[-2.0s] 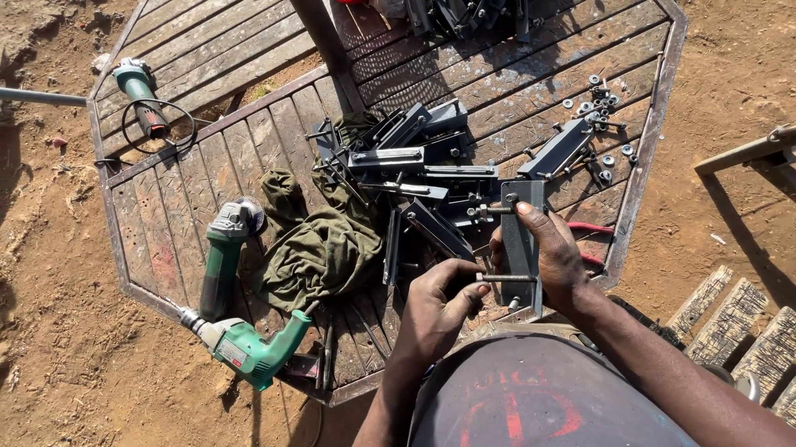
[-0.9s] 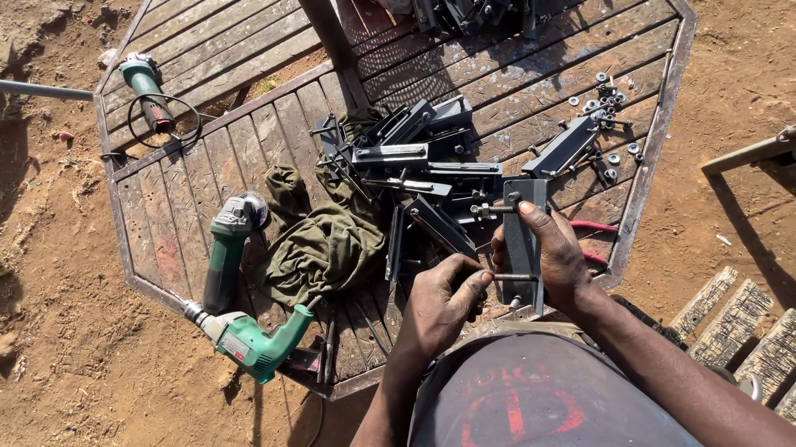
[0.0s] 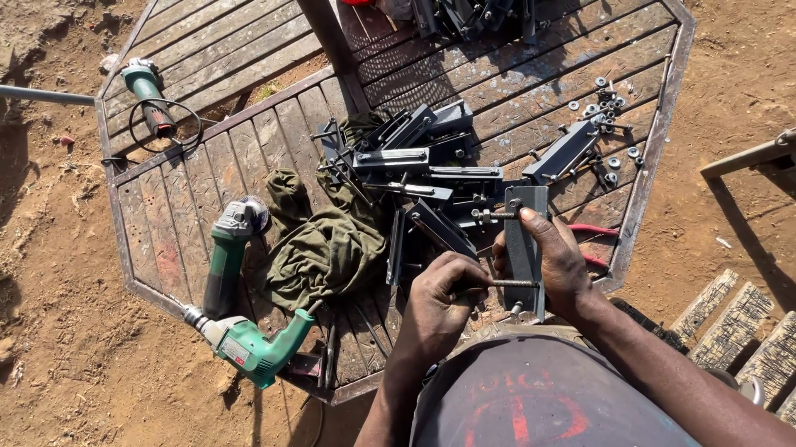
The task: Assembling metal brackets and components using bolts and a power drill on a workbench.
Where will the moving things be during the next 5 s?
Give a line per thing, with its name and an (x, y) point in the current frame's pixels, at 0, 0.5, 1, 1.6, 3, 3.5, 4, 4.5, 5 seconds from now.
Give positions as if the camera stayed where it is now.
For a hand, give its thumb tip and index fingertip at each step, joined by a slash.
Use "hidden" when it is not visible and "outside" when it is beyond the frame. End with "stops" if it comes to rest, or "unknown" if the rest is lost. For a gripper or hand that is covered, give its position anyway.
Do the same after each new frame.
grey metal angle bracket with bolts: (525, 250) (528, 250) (528, 258) (552, 271) (520, 194) (558, 172) (573, 157) (575, 156) (573, 163)
small steel hex nut: (489, 283) (493, 285) (499, 291) (515, 293) (508, 227) (541, 195) hidden hidden hidden
small steel hex nut: hidden hidden hidden hidden (491, 177) (535, 148) (561, 145) stops
left hand: (492, 290)/(493, 281) (492, 292)/(495, 287) (489, 301)/(493, 302) (474, 297)/(484, 290) (507, 183)/(491, 179) (549, 145)/(528, 151) (578, 143)/(557, 153) (572, 137)/(552, 143) (574, 139)/(562, 142)
right hand: (519, 215)/(506, 232) (524, 218)/(508, 229) (528, 226)/(509, 232) (546, 242)/(538, 247) (505, 172)/(495, 169) (544, 160)/(540, 144) (567, 167)/(567, 131) (564, 166)/(566, 132) (560, 177)/(572, 133)

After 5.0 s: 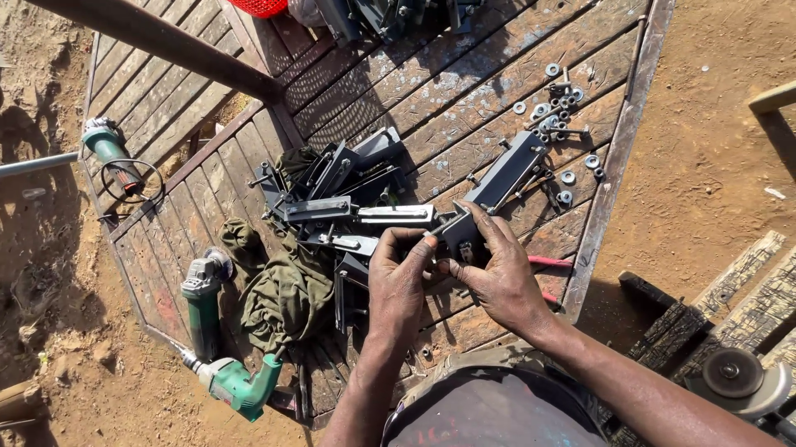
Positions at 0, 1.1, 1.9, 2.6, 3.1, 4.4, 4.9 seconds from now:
grey metal angle bracket with bolts: (461, 242) (356, 337) (331, 341) (338, 338) (338, 330) (349, 338) (340, 343)
small steel hex nut: (429, 236) hidden hidden hidden hidden (301, 337) (290, 348)
left hand: (438, 237)/(432, 233) (310, 345)/(304, 329) (281, 347)/(292, 316) (281, 340)/(289, 305) (286, 337)/(295, 323) (304, 347)/(312, 336) (288, 356)/(307, 338)
right hand: (444, 264)/(463, 201) (333, 338)/(342, 301) (314, 349)/(322, 327) (318, 346)/(329, 323) (334, 351)/(321, 287) (321, 357)/(339, 288) (320, 364)/(327, 296)

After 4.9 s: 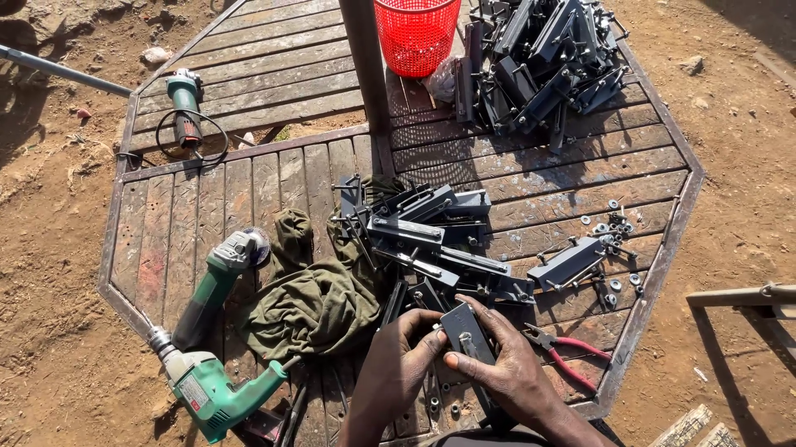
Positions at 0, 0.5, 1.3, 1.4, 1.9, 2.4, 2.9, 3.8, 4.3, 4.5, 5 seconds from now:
grey metal angle bracket with bolts: (470, 344) (469, 348) (472, 346) (474, 345) (475, 342) (478, 334) (523, 308) (548, 310) (550, 333) (549, 345) (545, 334)
small steel hex nut: hidden hidden hidden hidden hidden hidden (478, 325) (498, 324) (505, 341) (502, 353) (493, 346)
small steel hex nut: hidden hidden hidden hidden hidden hidden hidden (498, 366) (506, 382) (504, 398) (503, 394)
left hand: (444, 333)/(452, 325) (436, 340)/(442, 334) (443, 328)/(442, 327) (442, 329)/(438, 324) (444, 320)/(445, 319) (447, 332)/(455, 322) (418, 350)/(429, 327) (499, 376)/(496, 363) (510, 384)/(501, 379) (506, 396)/(496, 393) (489, 404)/(505, 387)
right hand: (450, 358)/(459, 297) (448, 358)/(458, 290) (453, 354)/(461, 290) (453, 353)/(462, 290) (455, 351)/(466, 287) (457, 347)/(468, 285) (512, 280)/(507, 265) (545, 277)/(544, 277) (544, 304)/(547, 282) (541, 315)/(542, 295) (538, 301)/(543, 298)

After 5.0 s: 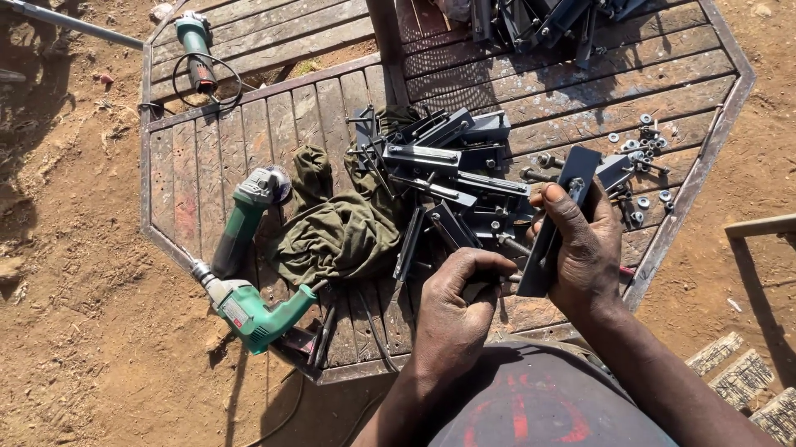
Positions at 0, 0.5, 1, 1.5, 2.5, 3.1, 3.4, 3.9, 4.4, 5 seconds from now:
grey metal angle bracket with bolts: (556, 223) (548, 223) (545, 227) (539, 230) (533, 231) (525, 266) (553, 229) (557, 41) (541, 54) (541, 54)
grey metal angle bracket with bolts: (409, 243) (409, 243) (409, 243) (409, 243) (409, 243) (409, 243) (409, 243) (408, 246) (406, 258) (410, 274)
small steel hex nut: (511, 277) (512, 273) (514, 274) (513, 274) (509, 260) hidden hidden hidden hidden hidden
left hand: (498, 289)/(513, 268) (485, 304)/(516, 269) (481, 293)/(516, 281) (472, 287)/(513, 287) (469, 273)/(508, 259) (422, 241)/(447, 232) (404, 261)/(413, 256) (403, 275)/(396, 255) (394, 282)/(393, 274) (407, 298)/(411, 290)
right hand: (548, 189)/(554, 189) (537, 188)/(545, 183) (535, 191)/(547, 191) (527, 194)/(535, 187) (525, 184)/(533, 173) (523, 210)/(525, 214) (567, 170)/(565, 181) (604, 62)/(611, 53) (492, 237)/(487, 228) (441, 283)/(440, 276)

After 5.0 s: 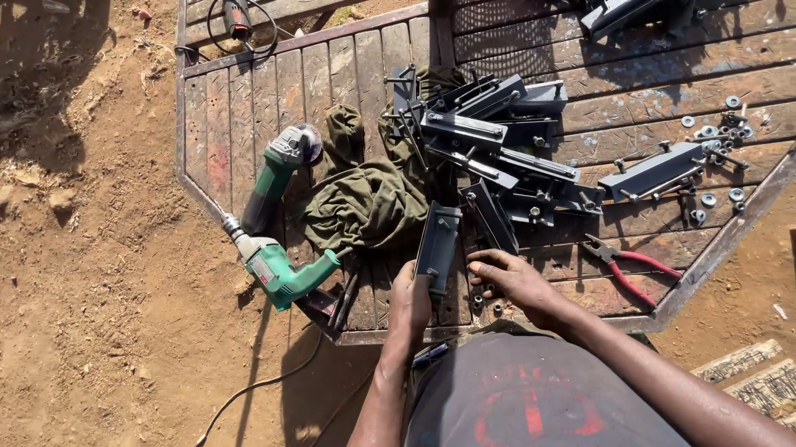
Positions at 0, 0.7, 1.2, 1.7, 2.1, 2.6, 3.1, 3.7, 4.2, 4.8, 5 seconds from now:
grey metal angle bracket with bolts: (437, 250) (524, 256) (561, 249) (543, 277) (509, 290) (505, 300) (505, 278) (479, 244) (487, 249) (493, 262) (493, 265)
small steel hex nut: hidden hidden hidden hidden (463, 266) (460, 281) (467, 256) (439, 227) (445, 229) (442, 248) (431, 252)
left hand: (432, 275)/(437, 266) (509, 292)/(513, 276) (489, 297)/(495, 285) (481, 287)/(483, 274) (460, 267)/(464, 262) (462, 281)/(458, 275) (464, 254)/(464, 250) (434, 220)/(437, 233) (445, 227)/(446, 217) (437, 249)/(441, 239) (428, 248)/(433, 232)
right hand: (470, 265)/(468, 256) (557, 204)/(489, 222) (554, 216)/(560, 223) (531, 240)/(535, 250) (481, 259)/(491, 267) (472, 278)/(481, 280) (470, 252)/(480, 257) (444, 225)/(449, 225) (452, 223)/(458, 223) (458, 240)/(461, 241) (457, 244)/(461, 244)

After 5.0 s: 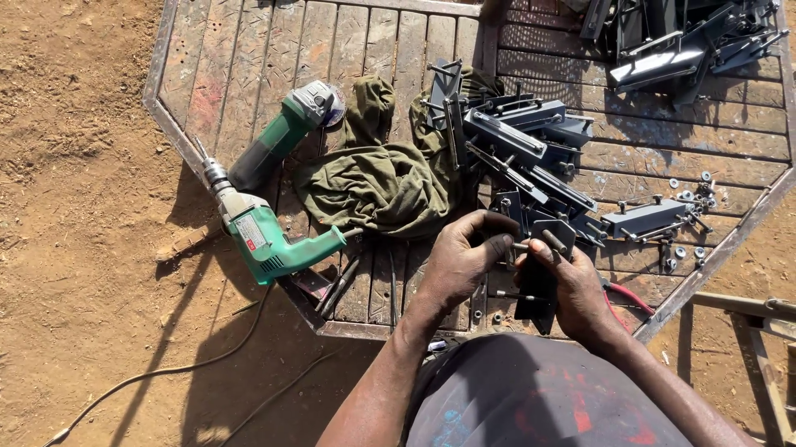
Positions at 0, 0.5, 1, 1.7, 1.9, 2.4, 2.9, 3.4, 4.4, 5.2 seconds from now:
grey metal angle bracket with bolts: (544, 272) (541, 267) (537, 263) stops
left hand: (513, 240)/(522, 225) (513, 244)/(514, 238) (506, 225)/(502, 223) (510, 245)/(511, 234) (517, 231)/(509, 227) (508, 229)/(502, 239) (504, 226)/(500, 236) (509, 235)/(504, 235) (510, 230)/(505, 234) (513, 232)/(504, 228)
right hand: (528, 242)/(523, 244) (525, 240)/(520, 241) (519, 234)/(514, 237) (520, 232)/(516, 236) (519, 231)/(514, 235) stops

